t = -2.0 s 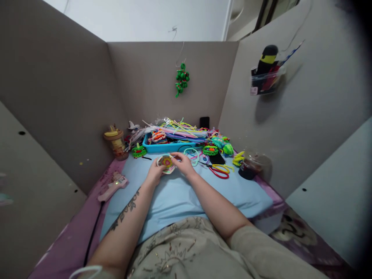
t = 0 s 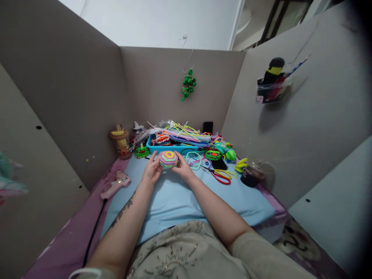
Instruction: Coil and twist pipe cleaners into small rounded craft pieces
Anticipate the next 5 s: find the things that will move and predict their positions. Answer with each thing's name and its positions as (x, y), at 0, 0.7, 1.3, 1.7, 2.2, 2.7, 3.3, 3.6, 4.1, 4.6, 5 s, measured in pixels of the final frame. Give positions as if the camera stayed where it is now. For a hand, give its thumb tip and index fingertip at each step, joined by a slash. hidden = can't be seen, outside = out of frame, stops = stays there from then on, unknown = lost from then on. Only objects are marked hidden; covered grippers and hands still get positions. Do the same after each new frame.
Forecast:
multicolored woven pipe cleaner bowl: (169, 160) (164, 161) (159, 161) (165, 165) (174, 167) (175, 168) (170, 158) (170, 159) (173, 161) (173, 161) (178, 162)
left hand: (161, 158)/(158, 151) (154, 154)/(165, 154) (149, 155)/(159, 152) (156, 155)/(168, 158) (177, 176)/(177, 157) (180, 178)/(177, 159) (170, 164)/(166, 151) (166, 164)/(162, 150) (166, 161)/(170, 155) (169, 163)/(167, 159) (169, 163)/(170, 162)
right hand: (170, 169)/(173, 151) (172, 161)/(172, 158) (177, 159)/(178, 155) (174, 165)/(172, 163) (172, 172)/(171, 166) (171, 172)/(170, 166) (171, 167)/(170, 162) (175, 162)/(173, 157) (179, 156)/(178, 156) (178, 156)/(177, 156) (184, 157)/(182, 157)

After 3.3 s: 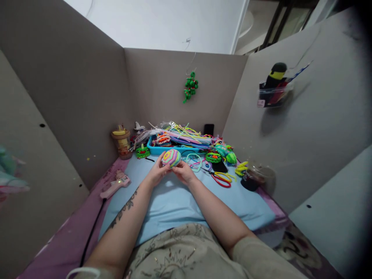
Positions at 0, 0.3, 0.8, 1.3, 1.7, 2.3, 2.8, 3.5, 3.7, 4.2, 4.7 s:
multicolored woven pipe cleaner bowl: (171, 159) (170, 160) (173, 163) (173, 163) (178, 164) (176, 168) (167, 168) stops
left hand: (170, 166)/(167, 152) (166, 165)/(162, 151) (167, 162)/(171, 157) (169, 165)/(168, 160) (169, 164)/(170, 164) (174, 170)/(172, 158) (165, 170)/(161, 153) (166, 179)/(167, 156) (162, 175)/(164, 157) (164, 177)/(164, 159) (163, 177)/(163, 161)
right hand: (172, 168)/(171, 163) (175, 163)/(173, 158) (179, 158)/(179, 157) (179, 158)/(177, 157) (184, 158)/(183, 158) (180, 161)/(179, 159) (177, 171)/(176, 165) (175, 173)/(170, 160) (178, 169)/(173, 159) (180, 173)/(170, 163) (180, 174)/(170, 161)

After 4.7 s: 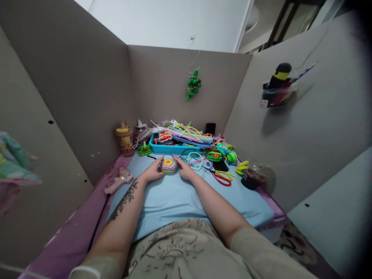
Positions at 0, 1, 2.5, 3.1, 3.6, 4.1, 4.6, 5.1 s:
pale peach pipe cleaner: hidden hidden (162, 128) (162, 128) (158, 128) (146, 86) (159, 153) (167, 166)
pale peach pipe cleaner: hidden hidden hidden hidden (153, 117) (150, 95) (177, 151) (177, 153)
right hand: (181, 172)/(172, 159) (177, 166)/(171, 155) (182, 132)/(182, 132) (174, 125)/(174, 125) (154, 125)/(155, 126) (145, 73)/(143, 80) (152, 127)/(155, 135) (185, 148)/(178, 154)

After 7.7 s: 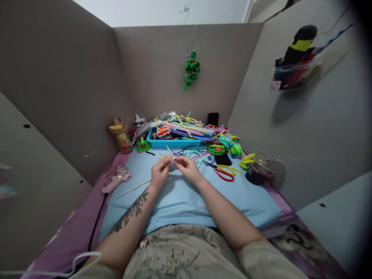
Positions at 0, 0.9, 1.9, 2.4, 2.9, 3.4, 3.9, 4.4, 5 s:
left hand: (170, 163)/(173, 162) (171, 162)/(172, 162) (174, 165)/(175, 164) (173, 162)/(171, 170) (174, 165)/(174, 168) stops

